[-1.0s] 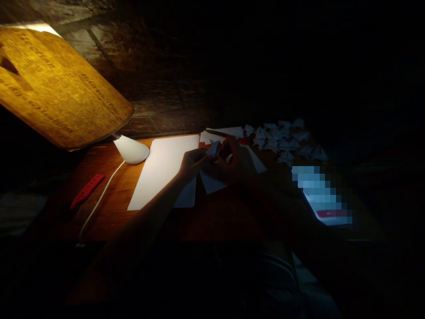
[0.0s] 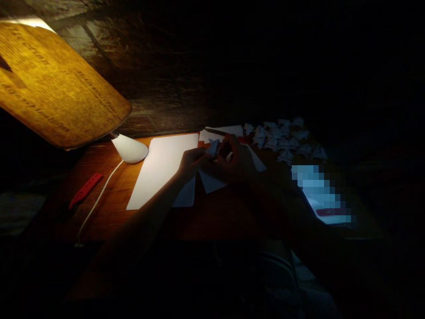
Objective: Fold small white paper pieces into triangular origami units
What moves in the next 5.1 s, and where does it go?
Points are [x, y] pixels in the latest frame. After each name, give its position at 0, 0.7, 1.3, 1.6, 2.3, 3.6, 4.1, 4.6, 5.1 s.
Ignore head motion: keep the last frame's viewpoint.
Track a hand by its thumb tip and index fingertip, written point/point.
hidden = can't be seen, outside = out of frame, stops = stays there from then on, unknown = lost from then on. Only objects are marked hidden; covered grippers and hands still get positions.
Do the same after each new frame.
small folded white paper piece: [213, 148] [213, 150] [210, 147] [212, 148] [214, 150] [210, 158] stops
left hand: [214, 155]/[213, 159] [216, 155]/[212, 160] [211, 153]/[210, 158] [212, 154]/[209, 161] [215, 156]/[208, 164] [216, 163]/[209, 162] [213, 158]/[206, 158] [213, 161]/[206, 159] [211, 164]/[206, 161]
right hand: [214, 156]/[221, 151] [213, 158]/[219, 151] [213, 152]/[218, 147] [211, 154]/[217, 147] [211, 157]/[214, 159] [210, 154]/[215, 158] [211, 156]/[215, 158] [210, 159]/[213, 158] [209, 162]/[212, 160]

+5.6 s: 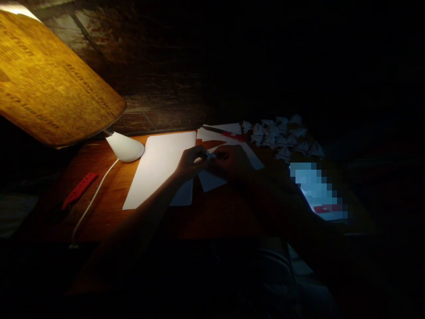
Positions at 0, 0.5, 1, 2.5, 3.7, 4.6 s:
right hand: [208, 160]/[210, 160] [208, 159]/[210, 161] [209, 161]/[209, 159] [213, 154]/[215, 155] [215, 154]/[218, 155] [213, 156]/[219, 156]

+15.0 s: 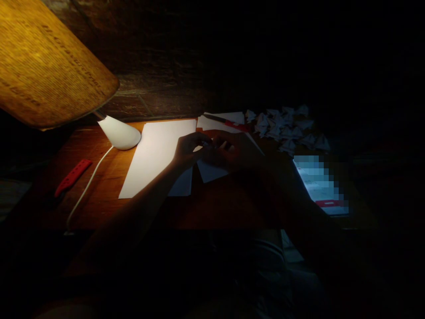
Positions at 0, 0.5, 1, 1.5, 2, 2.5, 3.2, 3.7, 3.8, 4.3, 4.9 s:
small folded white paper piece: [209, 142] [210, 147] [211, 143] [212, 143] [219, 144] [211, 136] stops
left hand: [212, 148]/[210, 145] [212, 151]/[212, 148] [210, 149]/[210, 144] [210, 145]/[208, 142] [215, 149]/[217, 148] [210, 138]/[204, 136] [213, 141]/[208, 138] [209, 142]/[209, 139] [210, 142]/[209, 140] [209, 143]/[207, 145] [207, 141]/[208, 136]
right hand: [214, 153]/[213, 149] [216, 156]/[219, 155] [212, 146]/[214, 136] [217, 143]/[223, 142] [217, 142]/[221, 138] [215, 137]/[215, 138] [212, 139]/[210, 136] [211, 140]/[208, 137] [211, 139]/[209, 137] [208, 139]/[210, 140] [208, 138]/[208, 141]

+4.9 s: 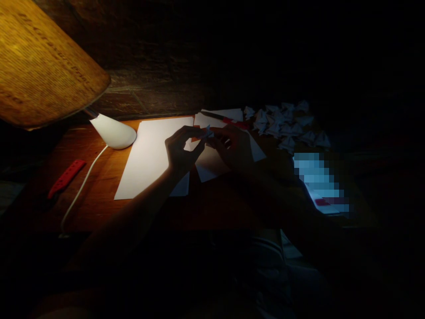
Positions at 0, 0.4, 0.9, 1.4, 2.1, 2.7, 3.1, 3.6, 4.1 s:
right hand: [205, 136]/[205, 139] [208, 137]/[207, 141] [210, 137]/[209, 141] [210, 136]/[211, 141] [209, 136]/[206, 141] [208, 135]/[215, 142] stops

